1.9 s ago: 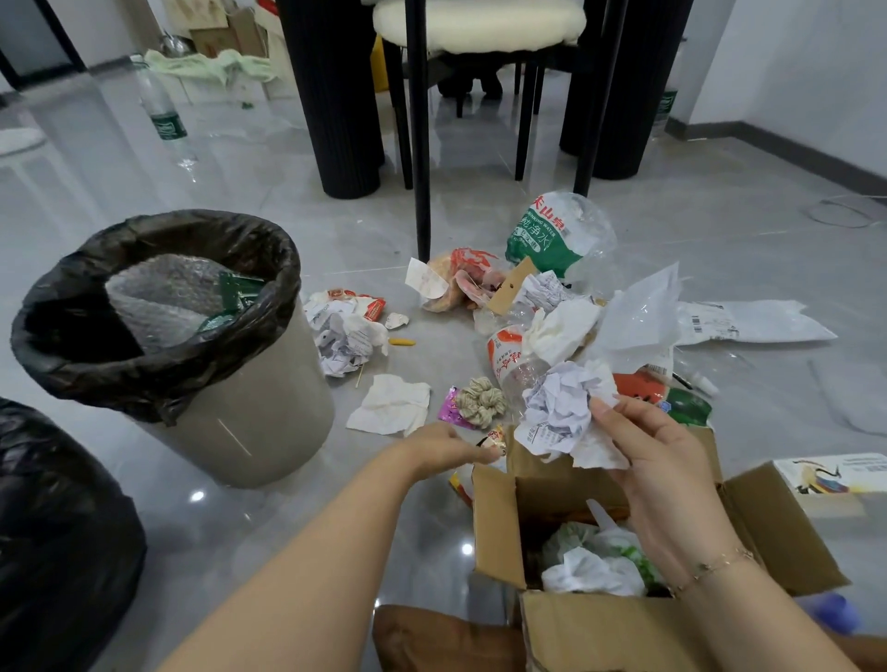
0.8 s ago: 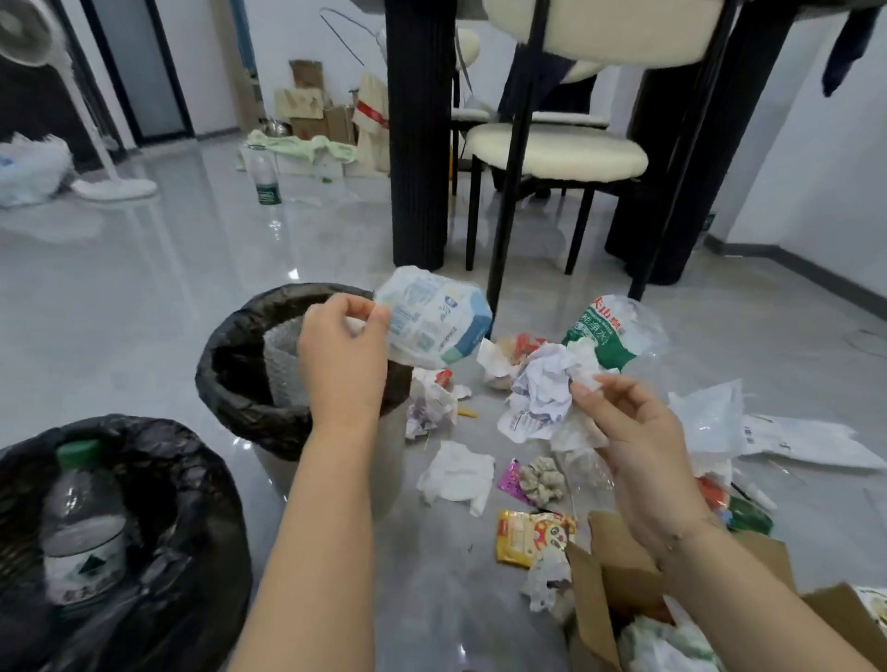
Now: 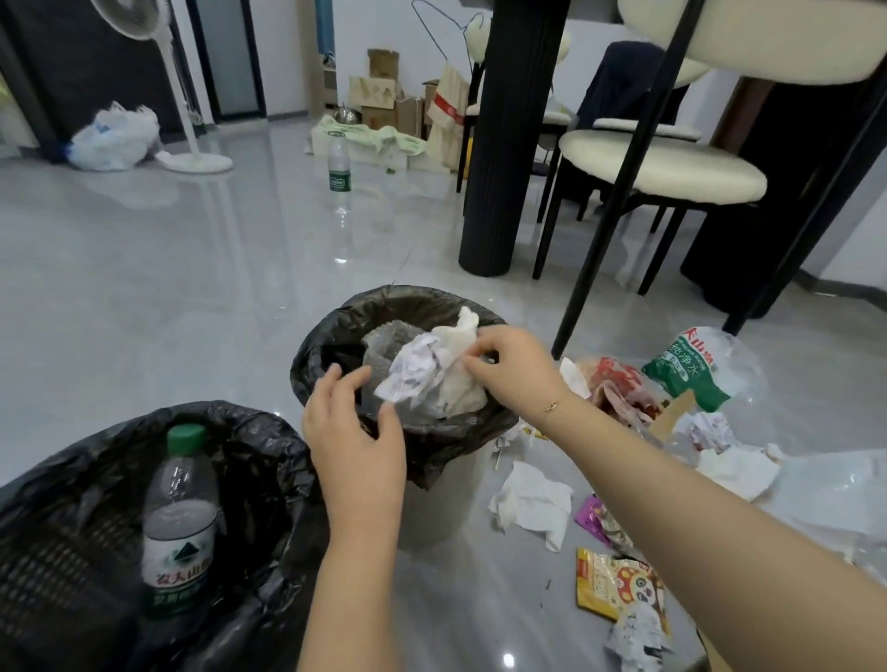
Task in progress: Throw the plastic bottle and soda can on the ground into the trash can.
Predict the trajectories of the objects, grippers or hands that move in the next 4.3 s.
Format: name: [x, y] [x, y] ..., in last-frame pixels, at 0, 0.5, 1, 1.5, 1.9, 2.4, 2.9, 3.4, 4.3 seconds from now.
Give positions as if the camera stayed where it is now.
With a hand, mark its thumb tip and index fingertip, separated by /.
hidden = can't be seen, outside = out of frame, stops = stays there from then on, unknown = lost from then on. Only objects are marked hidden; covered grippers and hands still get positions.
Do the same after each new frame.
crumpled white printed paper wad: [432, 367] [452, 378] [472, 389] [472, 389] [472, 389] [472, 389] [472, 389] hidden hidden
white and blue plastic pouch: [467, 374] [422, 394] [422, 394] [422, 394] [422, 394] [422, 394] [422, 394] hidden hidden
flat white tissue: [532, 503] [532, 503] [532, 503] [532, 503] [545, 500] [541, 509] [622, 431] [441, 363] [423, 378]
crumpled beige tissue with purple sachet: [601, 521] [601, 521] [601, 521] [601, 521] [605, 518] [604, 531] [658, 463] [537, 322] [441, 366]
left hand: [382, 402]/[368, 365] [361, 384]/[312, 366] [378, 369]/[369, 334] [558, 523]/[558, 502] [543, 511]/[543, 470] [519, 508]/[528, 505] [588, 441]/[605, 427] [443, 366]/[430, 342] [608, 468]/[625, 466]
right hand: [466, 355]/[465, 371] [411, 423]/[397, 412] [445, 346]/[433, 345] [665, 525]/[651, 510] [625, 511]/[600, 477] [602, 521]/[600, 505] [663, 464]/[663, 456] [547, 322]/[552, 313] [648, 540]/[638, 527]

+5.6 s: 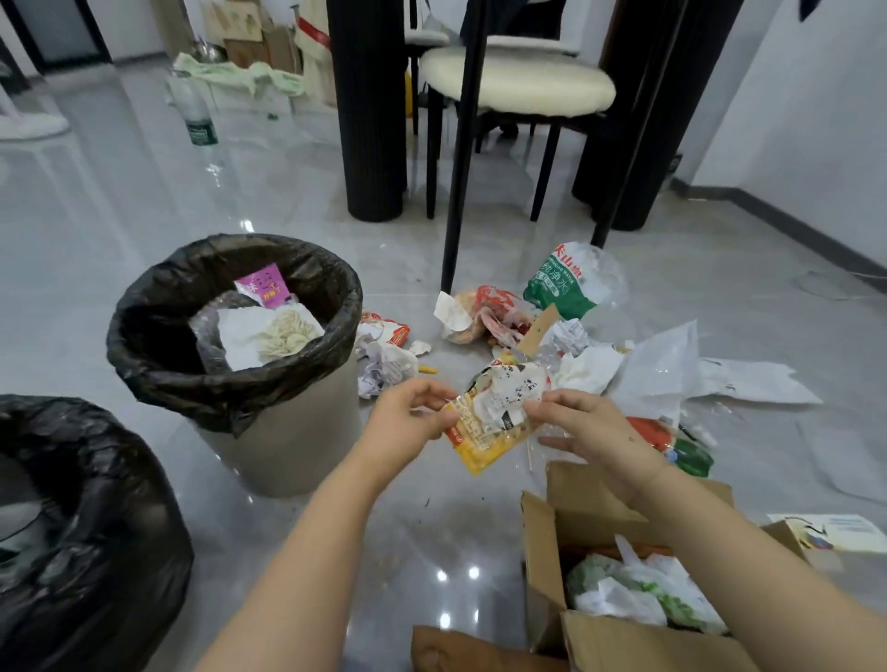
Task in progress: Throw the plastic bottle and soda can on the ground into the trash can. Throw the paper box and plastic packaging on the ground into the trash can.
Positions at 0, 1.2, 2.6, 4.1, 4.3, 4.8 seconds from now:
yellow snack packet with white wrapper: [493, 413] [242, 354] [217, 342] stops
large clear bottle with red handle: [519, 409] [519, 409] [504, 398] outside outside outside
left hand: [456, 415]/[458, 400] [217, 347]/[197, 302] [512, 453]/[472, 326] [17, 514]/outside [88, 489]/[74, 427] [426, 428]/[430, 394]
right hand: [524, 406]/[524, 416] [340, 294]/[339, 313] [526, 427]/[504, 341] [163, 482]/[138, 453] [273, 463]/[241, 442] [481, 419]/[467, 396]

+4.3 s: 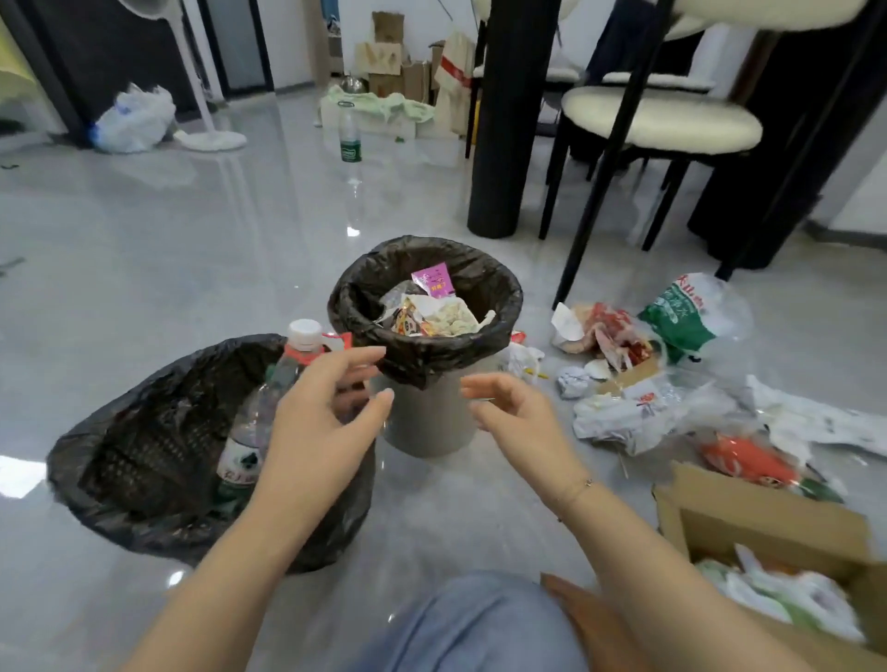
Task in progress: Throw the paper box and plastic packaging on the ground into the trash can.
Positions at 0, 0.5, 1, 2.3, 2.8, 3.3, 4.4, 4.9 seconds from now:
small clear plastic scrap: hidden hidden hidden [470, 308] [476, 312] [547, 385] [531, 346] [503, 311]
crumpled white paper ball: [523, 363] [523, 363] [492, 373] [546, 490] [546, 490] [546, 490] [577, 521] [547, 529]
crushed red and white paper packaging: [517, 341] [517, 341] [520, 326] [600, 429] stops
left hand: [384, 394]/[389, 350] [566, 415]/[568, 388] [511, 334]/[486, 313] [499, 326]/[490, 311] [492, 325]/[477, 327] [550, 394]/[556, 396] [519, 357]/[514, 349] [494, 321]/[493, 311]
right hand: [476, 408]/[458, 388] [625, 413]/[612, 392] [588, 398]/[582, 371] [569, 418]/[571, 390] [563, 405]/[561, 386] [604, 437]/[597, 431] [570, 498]/[568, 464] [536, 506]/[547, 489]

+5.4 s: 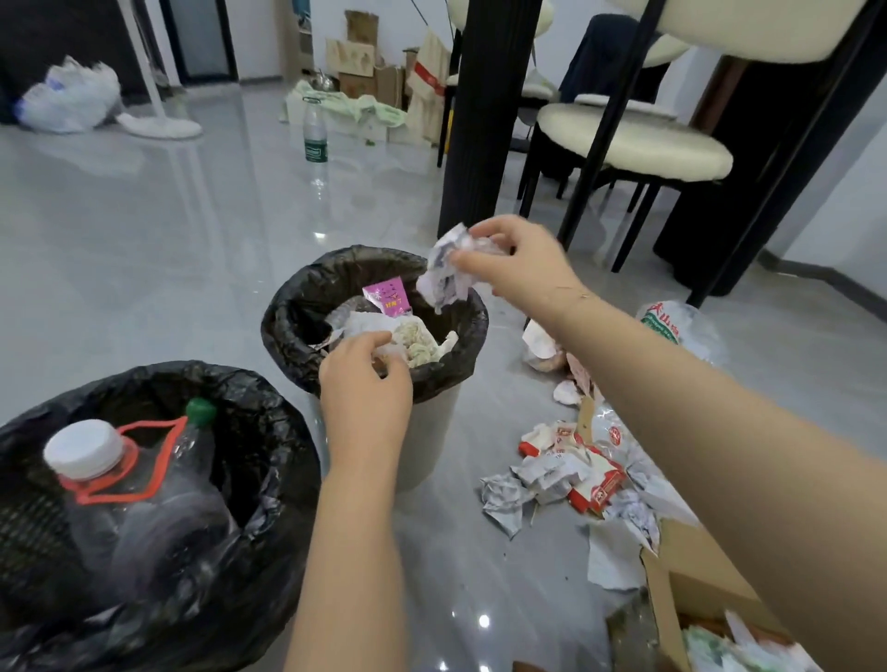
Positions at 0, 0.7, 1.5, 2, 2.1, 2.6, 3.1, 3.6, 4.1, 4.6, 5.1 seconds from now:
crumpled white paper ball: [453, 266] [424, 331] [424, 331] [424, 331] [424, 331] hidden hidden hidden hidden hidden hidden
crumpled white paper piece: [504, 500] [504, 500] [507, 465] [446, 292] [397, 280] [360, 332] [342, 336] [376, 341] [405, 345] stops
crumpled white receipt: [550, 472] [550, 472] [566, 467] [551, 294] [501, 276] [421, 341] [427, 346] [433, 350] [439, 355] [439, 326] [439, 326]
open cardboard box: [721, 610] [721, 610] [721, 610] [721, 610] [721, 610] [721, 610] [721, 610] [721, 610] [721, 610] [721, 610] [784, 671]
left hand: [391, 347]/[392, 328] [515, 457]/[520, 436] [521, 472]/[502, 472] [470, 295]/[425, 270] [417, 279]/[371, 269] [326, 321]/[306, 293] [317, 339]/[277, 298] [320, 339]/[285, 299] [339, 339]/[297, 307] [628, 436]/[644, 405] outside/[808, 670]
right hand: [452, 251]/[465, 233] [584, 468]/[568, 451] [578, 445]/[575, 453] [576, 289]/[567, 286] [517, 260]/[528, 264] [437, 325]/[427, 330] [345, 360]/[344, 321] [383, 379]/[395, 372] [405, 350]/[389, 339] [710, 464]/[685, 436] outside

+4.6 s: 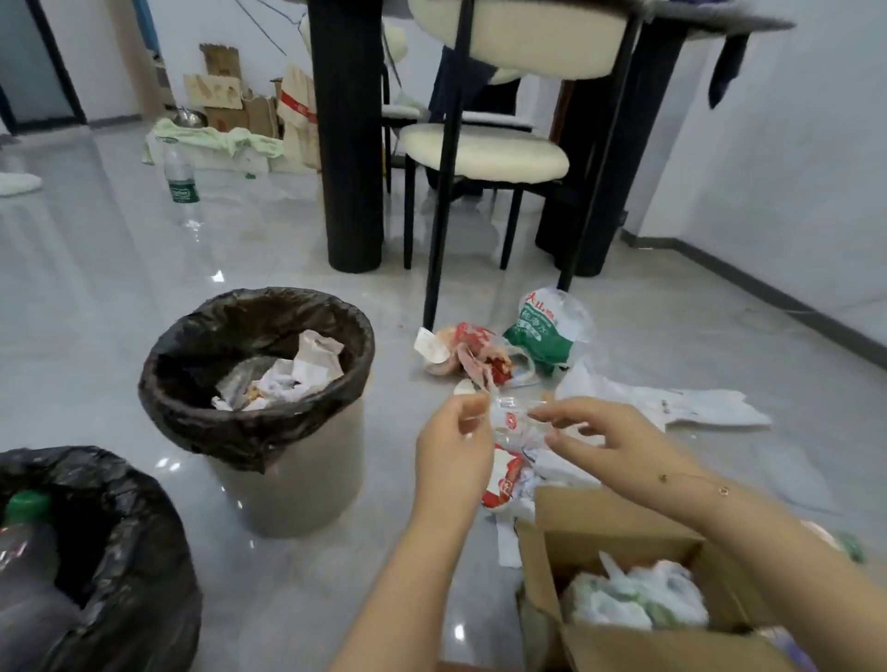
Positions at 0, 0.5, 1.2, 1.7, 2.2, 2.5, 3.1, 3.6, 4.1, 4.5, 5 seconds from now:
open cardboard box: [631, 582] [645, 592] [525, 561] [490, 540] stops
plastic bottle with blue label and cap: [786, 647] [786, 647] [698, 579] [770, 517] [783, 448] [783, 439] [587, 474] outside [17, 613] outside outside
clear plastic jar of oats: hidden hidden [632, 513] [632, 513] [631, 514] [670, 468] [434, 468] outside outside outside [52, 624]
left hand: [479, 423]/[489, 391] [698, 661]/[662, 584] [628, 581]/[615, 545] [664, 507]/[670, 481] [630, 531]/[619, 482] [690, 493]/[659, 443] [475, 485]/[424, 425] outside outside outside [61, 602]/[56, 536]
right hand: [540, 432]/[519, 411] [743, 560]/[745, 520] [711, 593]/[701, 557] [749, 549]/[797, 524] [754, 458]/[770, 479] [776, 456]/[778, 460] [641, 493]/[609, 450] [139, 457]/[162, 438] [57, 562]/[71, 532] [133, 521]/[98, 497] [174, 543]/[136, 531]

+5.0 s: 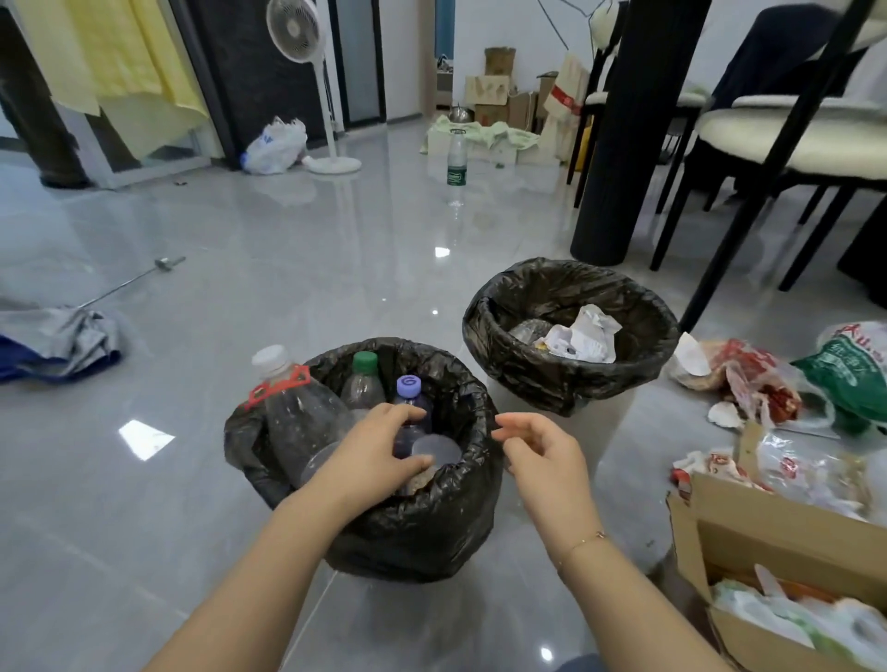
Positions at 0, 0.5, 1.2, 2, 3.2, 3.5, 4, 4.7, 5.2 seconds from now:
clear plastic jar of oats: [431, 463] [454, 479] hidden hidden hidden hidden hidden hidden hidden
left hand: [433, 451]/[429, 406] [621, 459]/[633, 437] outside outside outside outside outside outside outside
right hand: [509, 442]/[490, 422] [667, 480]/[650, 452] outside outside outside outside outside outside outside

